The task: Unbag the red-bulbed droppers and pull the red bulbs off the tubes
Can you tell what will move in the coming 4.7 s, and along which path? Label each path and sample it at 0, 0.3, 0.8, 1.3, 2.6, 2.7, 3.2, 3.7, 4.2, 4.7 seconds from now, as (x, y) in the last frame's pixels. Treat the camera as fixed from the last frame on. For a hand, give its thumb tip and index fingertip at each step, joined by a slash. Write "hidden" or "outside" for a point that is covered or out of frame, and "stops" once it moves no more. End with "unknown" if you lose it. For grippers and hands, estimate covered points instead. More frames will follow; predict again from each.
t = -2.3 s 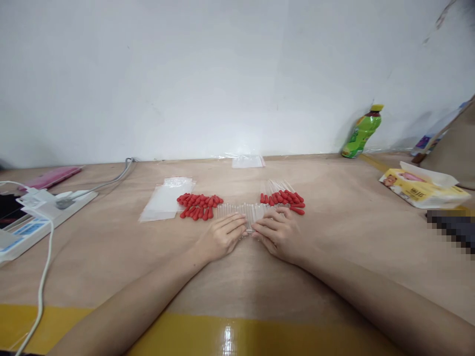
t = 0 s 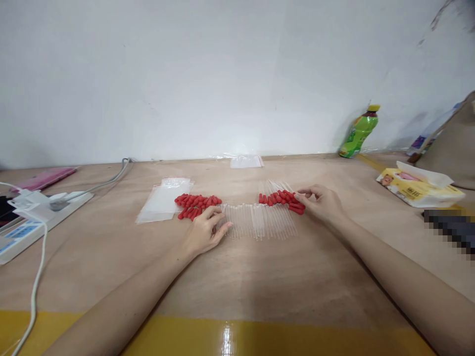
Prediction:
clear dropper tube: hidden (284, 187) (259, 195) (239, 223) (248, 238) (248, 238) (228, 208) (220, 211) hidden hidden
red rubber bulb: hidden (293, 196) (273, 201) (256, 224) (263, 239) (263, 239) (286, 213) (299, 197) (295, 202) hidden
left hand: (229, 224)/(228, 217) (213, 212)/(221, 205) (214, 219)/(224, 202) (232, 223)/(237, 220) (240, 239)/(245, 237) (239, 239)/(245, 237) (219, 215)/(224, 214) (214, 214)/(214, 219) (227, 224)/(226, 218) (219, 242)/(226, 210)
right hand: (297, 194)/(298, 192) (290, 193)/(292, 195) (282, 206)/(278, 202) (262, 227)/(258, 223) (264, 239)/(258, 233) (265, 239)/(260, 233) (286, 212)/(280, 206) (297, 195)/(302, 196) (295, 202)/(293, 204) (303, 191)/(303, 193)

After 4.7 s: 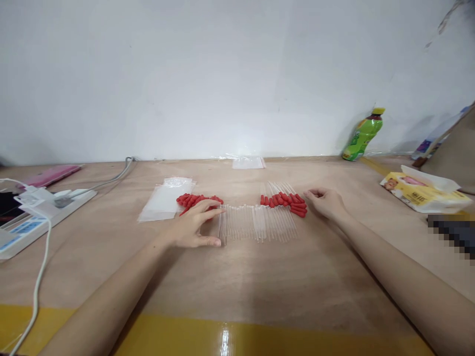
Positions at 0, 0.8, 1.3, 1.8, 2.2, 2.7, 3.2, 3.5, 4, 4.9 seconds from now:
clear dropper tube: hidden (295, 168) (252, 216) (251, 230) (251, 233) (253, 231) (227, 203) (226, 215) hidden hidden
red rubber bulb: hidden (301, 186) (272, 220) (266, 231) (264, 233) (269, 232) (313, 192) (303, 202) (298, 208) hidden
left hand: (219, 243)/(227, 211) (224, 233)/(231, 209) (243, 227)/(240, 226) (248, 231)/(252, 226) (247, 232)/(251, 231) (239, 231)/(245, 231) (220, 212)/(230, 202) (225, 216)/(233, 211) (235, 232)/(238, 212) (228, 218)/(232, 209)
right hand: (305, 193)/(305, 195) (303, 186)/(303, 189) (275, 222)/(277, 224) (262, 235)/(261, 225) (262, 234)/(259, 231) (273, 234)/(268, 231) (310, 197)/(308, 189) (303, 204)/(301, 201) (297, 210)/(296, 205) (293, 189)/(301, 196)

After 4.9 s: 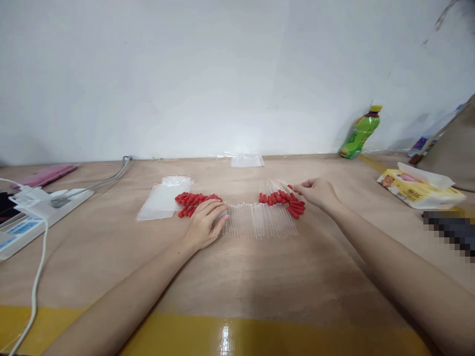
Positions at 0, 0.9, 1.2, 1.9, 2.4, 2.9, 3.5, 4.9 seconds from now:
clear dropper tube: (280, 182) (247, 227) (249, 231) (250, 233) (250, 229) (230, 202) hidden hidden
red rubber bulb: (292, 187) (264, 227) (263, 229) (262, 235) (270, 231) (309, 193) (305, 202) hidden
left hand: (226, 216)/(230, 207) (245, 229)/(248, 224) (249, 233)/(250, 229) (246, 234)/(248, 233) (238, 229)/(242, 227) (221, 211)/(231, 201) (235, 228)/(239, 216) (247, 228)/(254, 219)
right hand: (291, 186)/(299, 194) (264, 231)/(265, 219) (257, 234)/(255, 231) (264, 237)/(257, 234) (278, 231)/(268, 230) (311, 193)/(310, 189) (307, 194)/(306, 199) (265, 229)/(260, 227)

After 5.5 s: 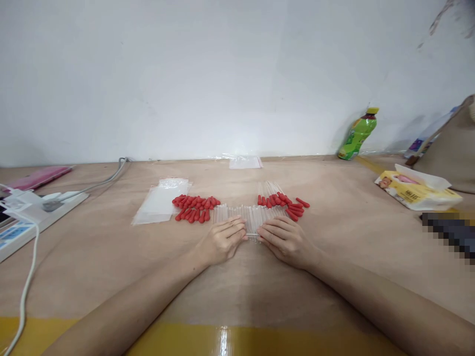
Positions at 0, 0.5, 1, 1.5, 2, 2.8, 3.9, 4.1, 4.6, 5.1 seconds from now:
clear dropper tube: (250, 234) (251, 235) (252, 236) (231, 204) hidden hidden hidden hidden hidden hidden
red rubber bulb: (262, 236) (263, 237) (268, 237) (314, 189) (301, 201) hidden hidden hidden hidden hidden
clear dropper tube: hidden hidden hidden hidden hidden (277, 187) (250, 234) (251, 237) (235, 215) (231, 208)
red rubber bulb: hidden hidden hidden hidden hidden (284, 198) hidden hidden (293, 213) (307, 196)
left hand: (246, 237)/(249, 234) (245, 238)/(248, 237) (240, 239)/(246, 236) (222, 214)/(230, 203) (236, 227)/(240, 216) (235, 240)/(240, 221) (247, 236)/(251, 232) (246, 238)/(252, 236) (224, 219)/(231, 214) (226, 216)/(235, 214)
right hand: (264, 238)/(256, 235) (267, 240)/(260, 236) (280, 241)/(264, 237) (312, 194)/(313, 189) (301, 199)/(302, 200) (280, 193)/(283, 199) (257, 237)/(255, 231) (259, 237)/(257, 233) (296, 207)/(291, 203) (305, 192)/(308, 194)

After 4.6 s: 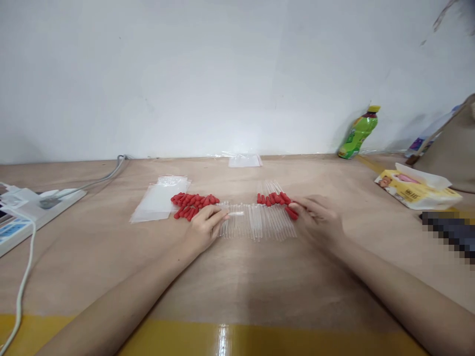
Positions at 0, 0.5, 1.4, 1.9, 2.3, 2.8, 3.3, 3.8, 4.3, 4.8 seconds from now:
red rubber bulb: (292, 212) (307, 194) (311, 211) (312, 209) (313, 207) (300, 198) hidden hidden hidden hidden
clear dropper tube: hidden hidden hidden hidden hidden hidden hidden (272, 187) (241, 228) (247, 236)
red rubber bulb: hidden hidden hidden hidden hidden hidden hidden (278, 196) (257, 230) (255, 237)
left hand: (222, 218)/(229, 212) (225, 215)/(233, 212) (232, 219)/(236, 215) (232, 224)/(236, 218) (231, 222)/(236, 219) (232, 223)/(236, 219) (233, 223)/(236, 221) (232, 223)/(237, 218) (240, 230)/(245, 224) (245, 239)/(251, 236)
right hand: (295, 206)/(290, 202) (304, 191)/(307, 192) (303, 191)/(304, 195) unknown

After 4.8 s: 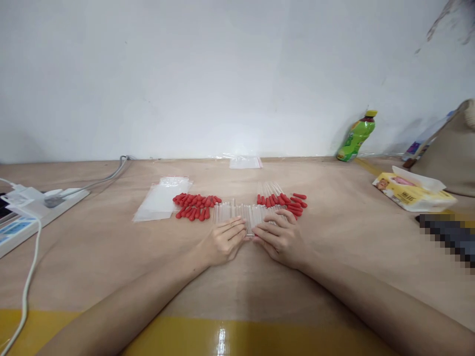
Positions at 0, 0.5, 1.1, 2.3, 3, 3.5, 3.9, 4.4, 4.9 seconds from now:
clear dropper tube: (248, 235) (249, 237) (228, 201) hidden hidden hidden hidden hidden hidden
red rubber bulb: (256, 236) (261, 237) (312, 189) (300, 197) hidden hidden hidden hidden hidden
red-bulbed dropper: hidden hidden hidden hidden (282, 195) (260, 208) (254, 224) (255, 238) (257, 236)
left hand: (246, 239)/(252, 235) (245, 239)/(249, 237) (223, 209)/(230, 201) (244, 238)/(247, 218) (242, 239)/(244, 217) (236, 221)/(242, 206) (242, 228)/(248, 223) (248, 241)/(250, 239) (245, 238)/(248, 235)
right hand: (258, 236)/(253, 234) (264, 238)/(258, 236) (312, 190)/(311, 186) (303, 194)/(303, 195) (284, 196)/(290, 202) (276, 212)/(277, 213) (265, 227)/(263, 221) (265, 238)/(260, 235) (271, 234)/(266, 233)

